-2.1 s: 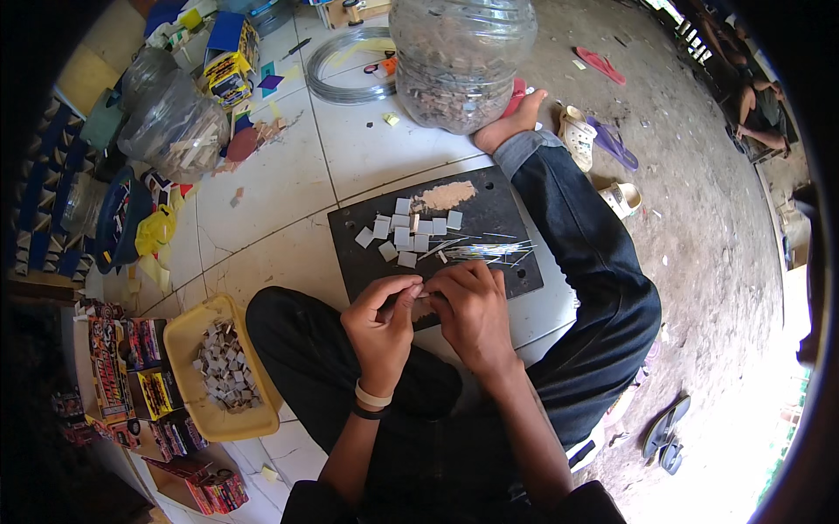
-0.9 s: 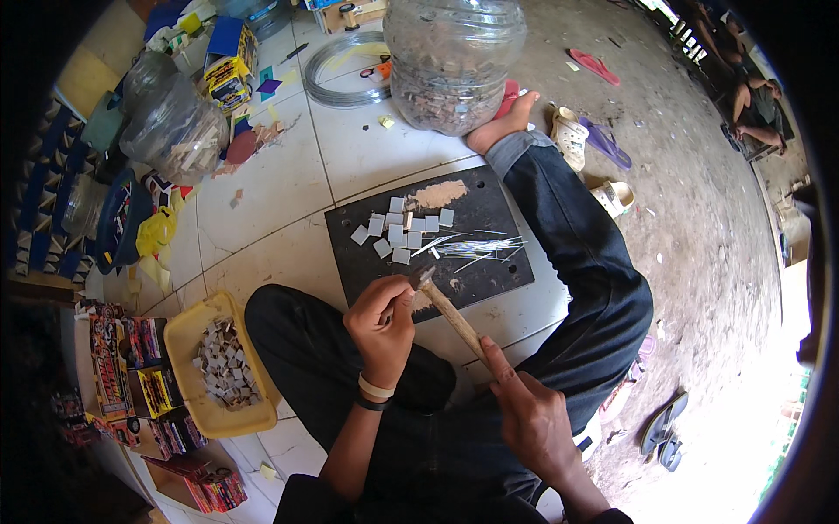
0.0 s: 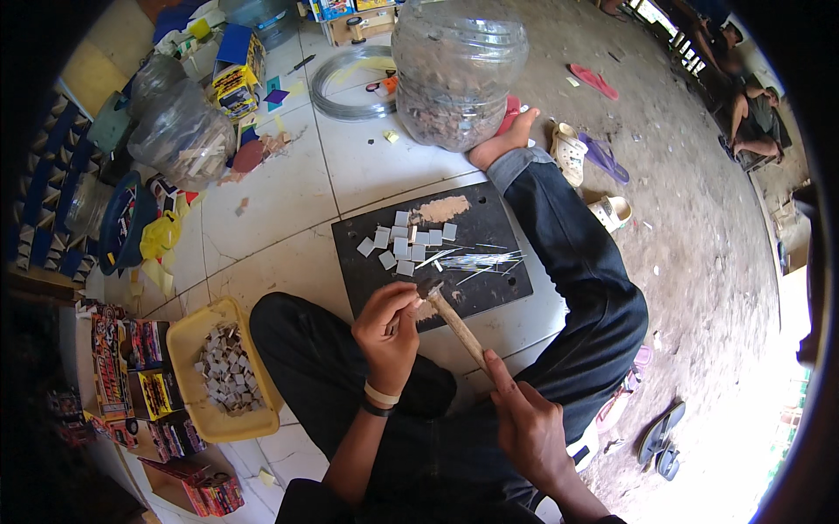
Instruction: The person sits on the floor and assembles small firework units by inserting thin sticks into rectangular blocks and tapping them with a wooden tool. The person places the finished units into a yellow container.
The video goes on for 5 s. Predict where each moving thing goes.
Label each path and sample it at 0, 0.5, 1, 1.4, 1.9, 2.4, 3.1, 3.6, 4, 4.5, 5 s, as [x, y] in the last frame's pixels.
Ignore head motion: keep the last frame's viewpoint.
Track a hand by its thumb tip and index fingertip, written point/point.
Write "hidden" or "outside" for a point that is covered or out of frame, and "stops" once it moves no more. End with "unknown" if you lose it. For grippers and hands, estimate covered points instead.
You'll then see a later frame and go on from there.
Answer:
wooden-handled hammer: [469, 343] [471, 344] [463, 349] [499, 348] [499, 353] [499, 353] [499, 353] [490, 349] [474, 346] [456, 348] [468, 349]
left hand: [412, 299]/[414, 292] [414, 300]/[413, 294] [405, 306]/[410, 298] [396, 297]/[396, 294] [414, 355]/[414, 344] [398, 360]/[397, 358] [419, 362]/[412, 371] [408, 300]/[410, 303] [405, 302]/[407, 304] stops
right hand: [502, 400]/[490, 349] [505, 400]/[494, 348] [502, 404]/[481, 353] [490, 382]/[496, 340] [415, 367]/[421, 347] [414, 378]/[411, 355] [429, 386]/[424, 369] [487, 366]/[517, 322] [497, 405]/[496, 360] [509, 411]/[491, 366] [506, 407]/[498, 367]

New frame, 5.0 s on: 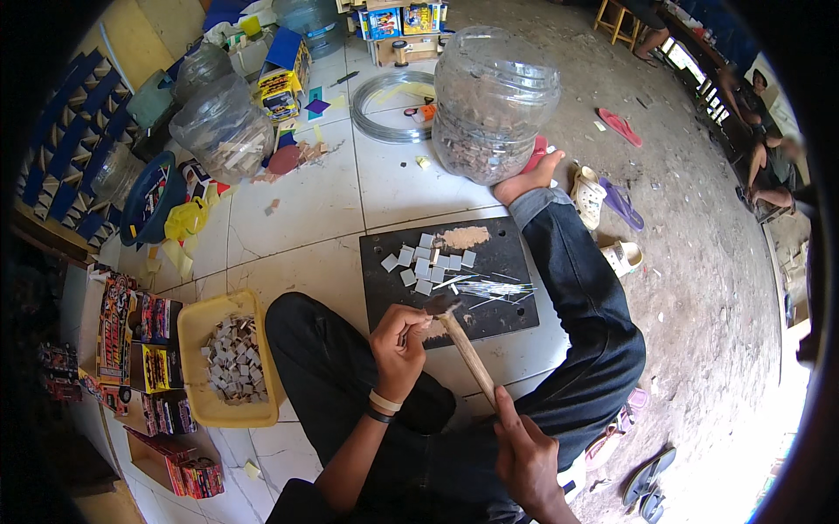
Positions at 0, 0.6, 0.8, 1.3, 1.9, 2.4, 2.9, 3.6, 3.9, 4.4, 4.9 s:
wooden-handled hammer: [475, 364] [512, 383] [511, 389] [527, 405] stops
small grey block: hidden hidden hidden [399, 261] [428, 314] [423, 309] [437, 312] [400, 305] [410, 308] [424, 313] [428, 313]
thin metal stick: hidden hidden hidden hidden [473, 296] [451, 301] [446, 312] hidden hidden hidden hidden
left hand: [418, 323]/[422, 322] [309, 330]/[310, 319] [254, 337]/[247, 320] [407, 264]/[405, 245] [428, 323]/[426, 297] [427, 315]/[420, 295] [432, 308]/[430, 306] [396, 300]/[396, 291] [406, 306]/[405, 295] [420, 307]/[421, 298] [427, 306]/[429, 299]
right hand: [501, 429]/[499, 388] [515, 429]/[520, 393] [512, 427]/[514, 401] [490, 289]/[488, 272] [487, 295]/[486, 286] [473, 309]/[471, 297] [452, 320]/[454, 312] [444, 323]/[431, 305] [437, 325]/[428, 307] [439, 324]/[431, 307] [441, 323]/[436, 303]

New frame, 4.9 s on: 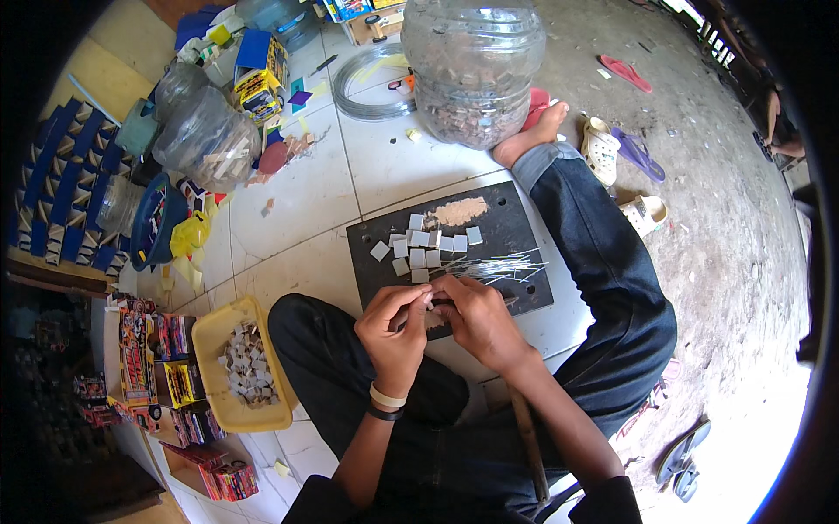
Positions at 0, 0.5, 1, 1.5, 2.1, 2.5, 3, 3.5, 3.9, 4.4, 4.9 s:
wooden-handled hammer: [523, 414] [523, 414] [523, 414] [523, 414] [515, 373] [508, 345] [467, 362] [463, 356] [445, 356] [453, 351] [448, 356]
left hand: [426, 293]/[426, 285] [422, 298]/[420, 289] [423, 298]/[422, 291] [415, 297]/[415, 296] [412, 305]/[413, 305] [417, 303]/[417, 303] [418, 305]/[420, 299] [422, 305]/[425, 300] [424, 305]/[425, 301] [425, 304]/[426, 303] [431, 302]/[414, 269]
right hand: [446, 308]/[437, 288] [444, 311]/[435, 293] [438, 314]/[435, 301] [440, 315]/[439, 308] [439, 323]/[432, 309] [484, 330]/[501, 296] [498, 395]/[485, 342] [499, 383]/[483, 328] [501, 380]/[479, 328] [495, 374]/[480, 330] [495, 372]/[482, 321]

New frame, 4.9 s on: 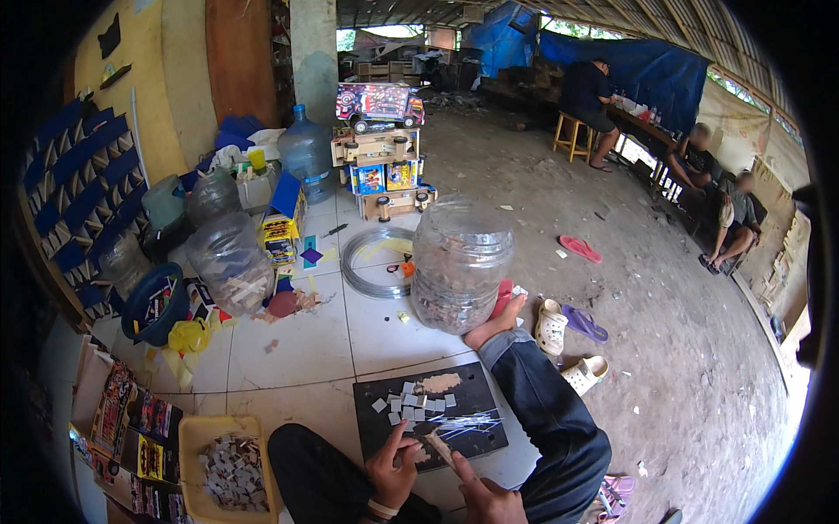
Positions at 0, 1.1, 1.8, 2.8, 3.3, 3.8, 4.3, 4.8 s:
wooden-handled hammer: [448, 457] [476, 482] [522, 501] stops
small grey block: hidden hidden [384, 420] [404, 446] [411, 450] [408, 446] [408, 447] [403, 460]
left hand: [413, 445]/[403, 420] [234, 458]/[225, 455] [393, 425]/[388, 410] [410, 457]/[404, 436] [404, 445]/[409, 444] [395, 442]/[399, 437] [397, 445]/[396, 437] [392, 463]/[402, 450]
right hand: [465, 494]/[457, 455] [478, 486]/[482, 457] [467, 419]/[464, 415] [440, 444]/[436, 436] [427, 456]/[425, 447] [424, 452]/[422, 445] [426, 455]/[425, 447] [430, 459]/[428, 455]

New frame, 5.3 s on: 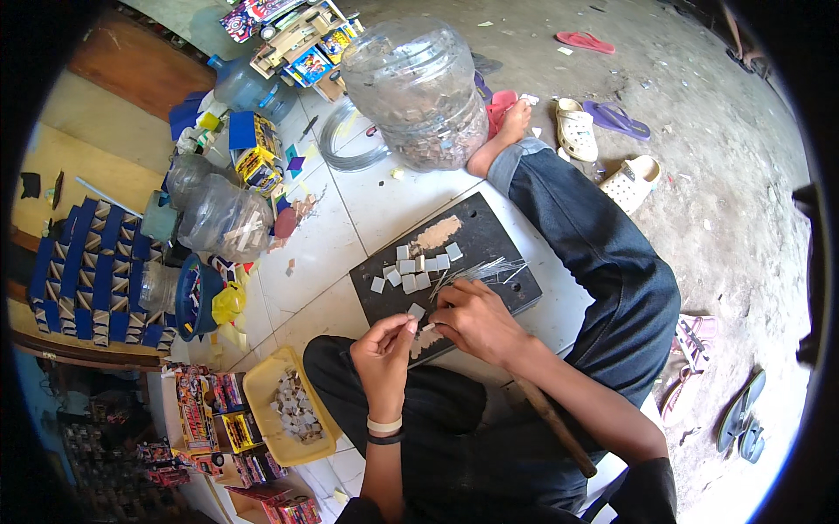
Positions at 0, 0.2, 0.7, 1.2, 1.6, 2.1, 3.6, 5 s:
wooden-handled hammer: [543, 407] [543, 407] [543, 407] [496, 361] [471, 355] [499, 347] [494, 360] [498, 362]
small grey block: [412, 325] [416, 320] [423, 325] [434, 327] [440, 324] [444, 323] [437, 368] [443, 325]
left hand: [412, 325]/[408, 316] [415, 318]/[409, 310] [419, 322]/[413, 316] [430, 325]/[427, 322] [435, 324]/[434, 319] [440, 323]/[437, 317] [432, 371]/[426, 363] [439, 325]/[437, 322]
right hand: [445, 332]/[441, 324] [448, 331]/[444, 326] [452, 331]/[445, 327] [509, 392]/[520, 367] [536, 412]/[522, 365] [540, 415]/[530, 372] [471, 379]/[461, 364] [545, 430]/[525, 390]

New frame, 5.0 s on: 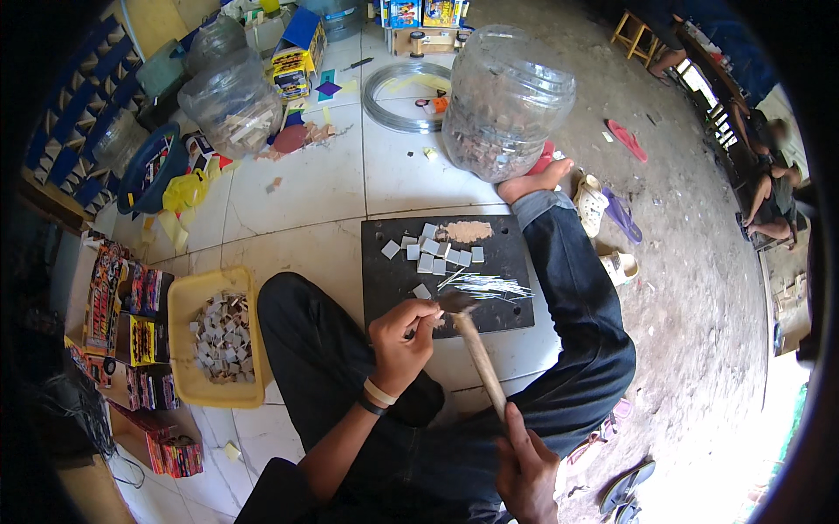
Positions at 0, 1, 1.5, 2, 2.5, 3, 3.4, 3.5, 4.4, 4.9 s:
wooden-handled hammer: [485, 369] [481, 362] [492, 364] [504, 401] stops
small grey block: [422, 292] [422, 292] [422, 292] [422, 292] [416, 300] [420, 306] [428, 309] [430, 308] [443, 311] [447, 311]
thin metal stick: hidden hidden hidden hidden hidden hidden [463, 290] [458, 300] [437, 320] [436, 323]
left hand: [431, 314]/[433, 310] [430, 315]/[437, 310] [427, 315]/[435, 310] [266, 308]/[262, 291] [414, 304]/[418, 285] [417, 313]/[421, 290] [424, 315]/[419, 290] [426, 318]/[421, 294] [425, 314]/[421, 313] [429, 318]/[421, 321]
right hand: [502, 443]/[507, 401] [506, 435]/[507, 394] [508, 435]/[512, 391] [526, 405]/[533, 386] [491, 293]/[493, 276] [493, 290]/[492, 286] [474, 297]/[478, 291] [467, 302]/[471, 296] [446, 330]/[450, 314] [448, 329]/[449, 319]

